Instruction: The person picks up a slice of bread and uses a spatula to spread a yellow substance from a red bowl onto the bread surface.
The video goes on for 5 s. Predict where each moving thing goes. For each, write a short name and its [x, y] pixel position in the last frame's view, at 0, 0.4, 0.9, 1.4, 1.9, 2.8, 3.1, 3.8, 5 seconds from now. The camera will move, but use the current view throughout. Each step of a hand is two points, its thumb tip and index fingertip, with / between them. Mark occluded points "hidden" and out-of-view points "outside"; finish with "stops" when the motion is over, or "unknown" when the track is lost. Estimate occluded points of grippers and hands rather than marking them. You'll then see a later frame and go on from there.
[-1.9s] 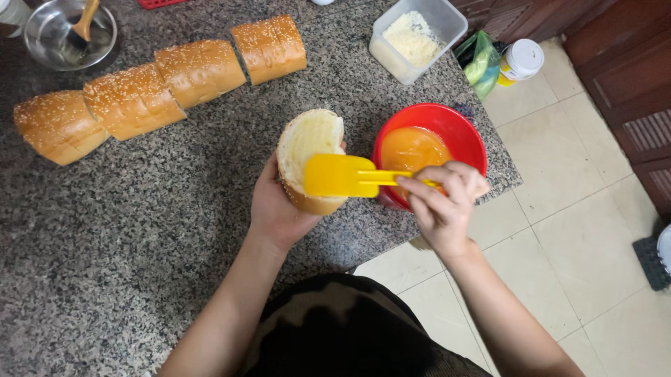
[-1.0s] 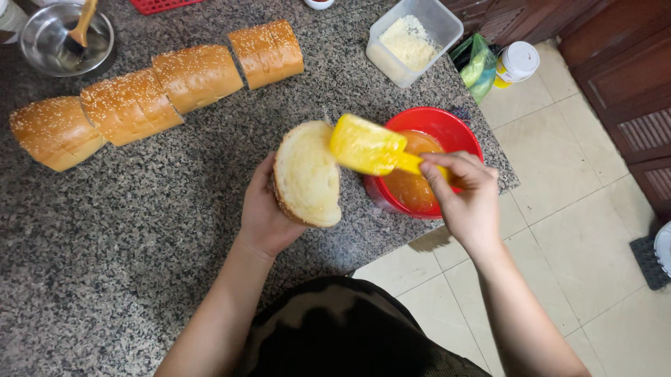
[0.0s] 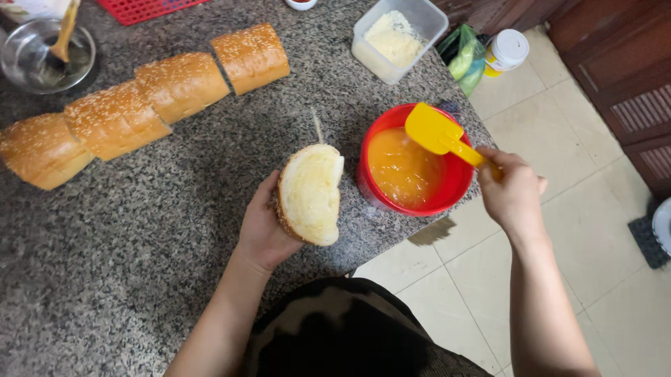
sesame bread slice: [310, 195] [313, 192] [312, 176] [357, 177] [343, 206] [311, 201] [312, 203] [306, 207] [336, 191]
yellow spatula: [453, 143] [423, 187] [430, 181] [430, 181] [430, 181] [425, 180] [433, 167] [404, 157] [434, 173]
left hand: [277, 173]/[315, 165] [282, 172]/[318, 165] [278, 171]/[299, 150] [289, 184]/[264, 153] [338, 204]/[334, 172] [272, 181]/[309, 173] [274, 181]/[311, 175] [270, 187]/[308, 179] [296, 168]/[338, 161]
right hand: [484, 165]/[480, 153] [452, 196]/[447, 189] [349, 233]/[356, 194] [410, 185]/[377, 160] [350, 189]/[336, 178] [447, 194]/[452, 180] [453, 183]/[457, 173] [413, 166]/[419, 158] [452, 192]/[443, 176]

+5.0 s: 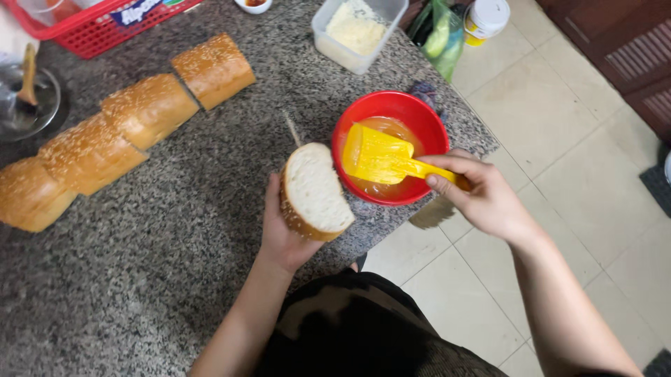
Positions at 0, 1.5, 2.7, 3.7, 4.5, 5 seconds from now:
sesame bread slice: [316, 193] [288, 186] [293, 189] [290, 188] [301, 210] [294, 211]
yellow spatula: [405, 164] [355, 188] [355, 161] [372, 166] [359, 158] [412, 137]
left hand: [271, 176]/[314, 162] [245, 169]/[297, 152] [249, 180]/[291, 162] [245, 181]/[285, 162] [259, 187]/[308, 175] [251, 191]/[300, 181]
right hand: [430, 181]/[420, 164] [393, 193]/[395, 189] [380, 164]/[380, 158] [391, 167]/[393, 161] [384, 161]/[383, 154] [427, 137]/[434, 137]

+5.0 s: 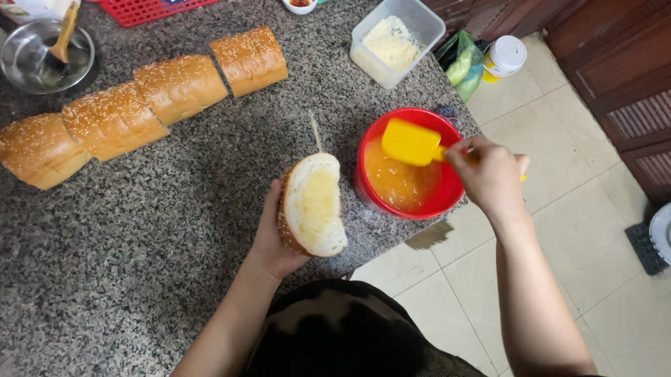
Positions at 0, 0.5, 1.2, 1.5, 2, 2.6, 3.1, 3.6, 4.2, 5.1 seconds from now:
sesame bread slice: [312, 205] [312, 208] [313, 210] [310, 209] [323, 195] [300, 189] [318, 196] [317, 194] [314, 192] [296, 191]
yellow spatula: [434, 152] [405, 154] [407, 153] [409, 153] [396, 169] [387, 210] [390, 157] [380, 166] [382, 167] [359, 180]
left hand: [274, 179]/[323, 177] [275, 183]/[321, 183] [279, 184]/[325, 186] [273, 186]/[320, 187] [285, 168]/[330, 162] [263, 166]/[310, 158] [278, 173]/[321, 159] [282, 171]/[323, 160] [277, 171]/[316, 158] [259, 165]/[306, 160]
right hand: [448, 153]/[455, 155] [414, 156]/[422, 157] [415, 154]/[425, 156] [421, 156]/[428, 159] [423, 187]/[426, 174] [414, 208]/[406, 202] [409, 173]/[411, 163] [401, 182]/[402, 171] [402, 180]/[402, 170] [391, 186]/[389, 179]

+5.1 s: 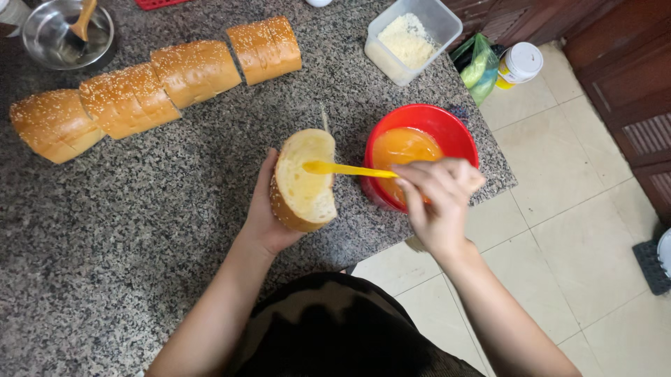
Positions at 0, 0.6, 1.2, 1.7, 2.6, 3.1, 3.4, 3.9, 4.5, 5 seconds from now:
sesame bread slice: [304, 180] [292, 174] [291, 175] [297, 174] [304, 180] [313, 184] [319, 185] [321, 187] [325, 189] [333, 191]
yellow spatula: [367, 172] [359, 187] [371, 192] [369, 200] [385, 183] [382, 168] [371, 189] [400, 151] [404, 169] [412, 163]
left hand: [269, 152]/[316, 151] [264, 146]/[304, 143] [263, 145]/[307, 143] [266, 146]/[312, 146] [273, 148]/[314, 143] [283, 149]/[327, 149] [290, 151]/[331, 150] [294, 152]/[334, 151] [297, 155]/[337, 150] [308, 161]/[345, 157]
right hand: [399, 180]/[398, 173] [400, 190]/[384, 185] [416, 206]/[394, 196] [405, 203]/[389, 198] [408, 187]/[403, 176] [411, 177]/[403, 164] [399, 195]/[396, 181] [420, 165]/[421, 154] [427, 182]/[427, 170] [429, 179]/[430, 170]

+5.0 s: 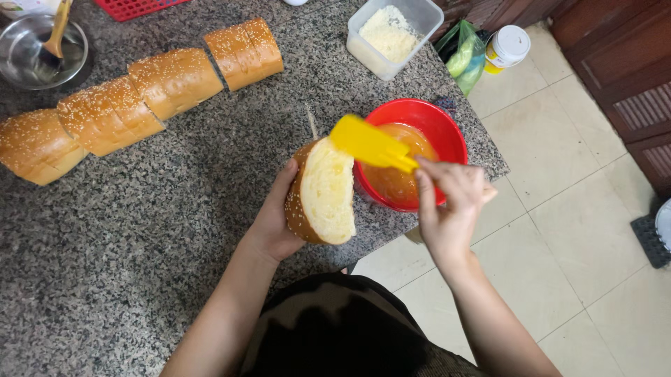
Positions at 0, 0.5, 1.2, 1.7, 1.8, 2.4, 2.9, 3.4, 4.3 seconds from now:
sesame bread slice: [321, 192] [322, 188] [342, 193] [325, 199] [320, 199] [321, 197] [326, 193] [325, 199] [320, 194]
yellow spatula: [398, 157] [425, 169] [414, 166] [426, 159] [424, 160] [438, 165] [441, 158] [382, 177] [435, 177]
left hand: [292, 163]/[330, 156] [292, 159]/[332, 155] [314, 162]/[349, 157] [296, 169]/[333, 166] [291, 171]/[328, 169] [290, 170]/[326, 167] [295, 163]/[339, 165] [296, 168]/[331, 163] [291, 167]/[330, 166]
right hand: [416, 172]/[417, 162] [441, 191]/[445, 176] [441, 188]/[443, 176] [453, 185]/[448, 171] [449, 187]/[445, 171] [462, 198]/[458, 185] [464, 195]/[462, 181] [412, 207]/[405, 189] [472, 199]/[463, 187]

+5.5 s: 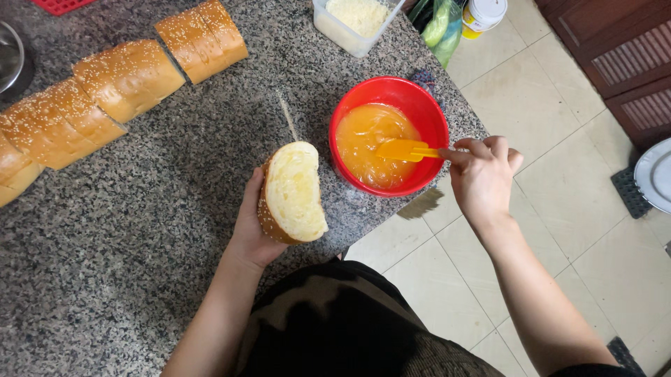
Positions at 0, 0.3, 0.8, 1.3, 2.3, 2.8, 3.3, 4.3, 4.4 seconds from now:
sesame bread slice: [291, 194] [293, 194] [292, 195] [289, 196] [284, 198] [287, 199] [289, 200] [61, 270] [37, 282]
yellow spatula: [419, 152] [418, 147] [411, 139] [398, 126] [382, 141] [382, 131] [388, 128] [190, 217] [161, 224]
left hand: [257, 169]/[297, 164] [258, 170]/[297, 165] [258, 171]/[297, 166] [254, 172]/[293, 167] [246, 177]/[287, 171] [249, 177]/[292, 172] [254, 178]/[292, 172] [18, 258]/[52, 249] [3, 264]/[30, 261]
right hand: [457, 165]/[442, 153] [451, 159]/[439, 149] [438, 158]/[426, 141] [423, 146]/[411, 129] [395, 153]/[405, 140] [398, 151]/[405, 134] [411, 156]/[414, 137] [218, 237]/[213, 218] [191, 244]/[187, 226]

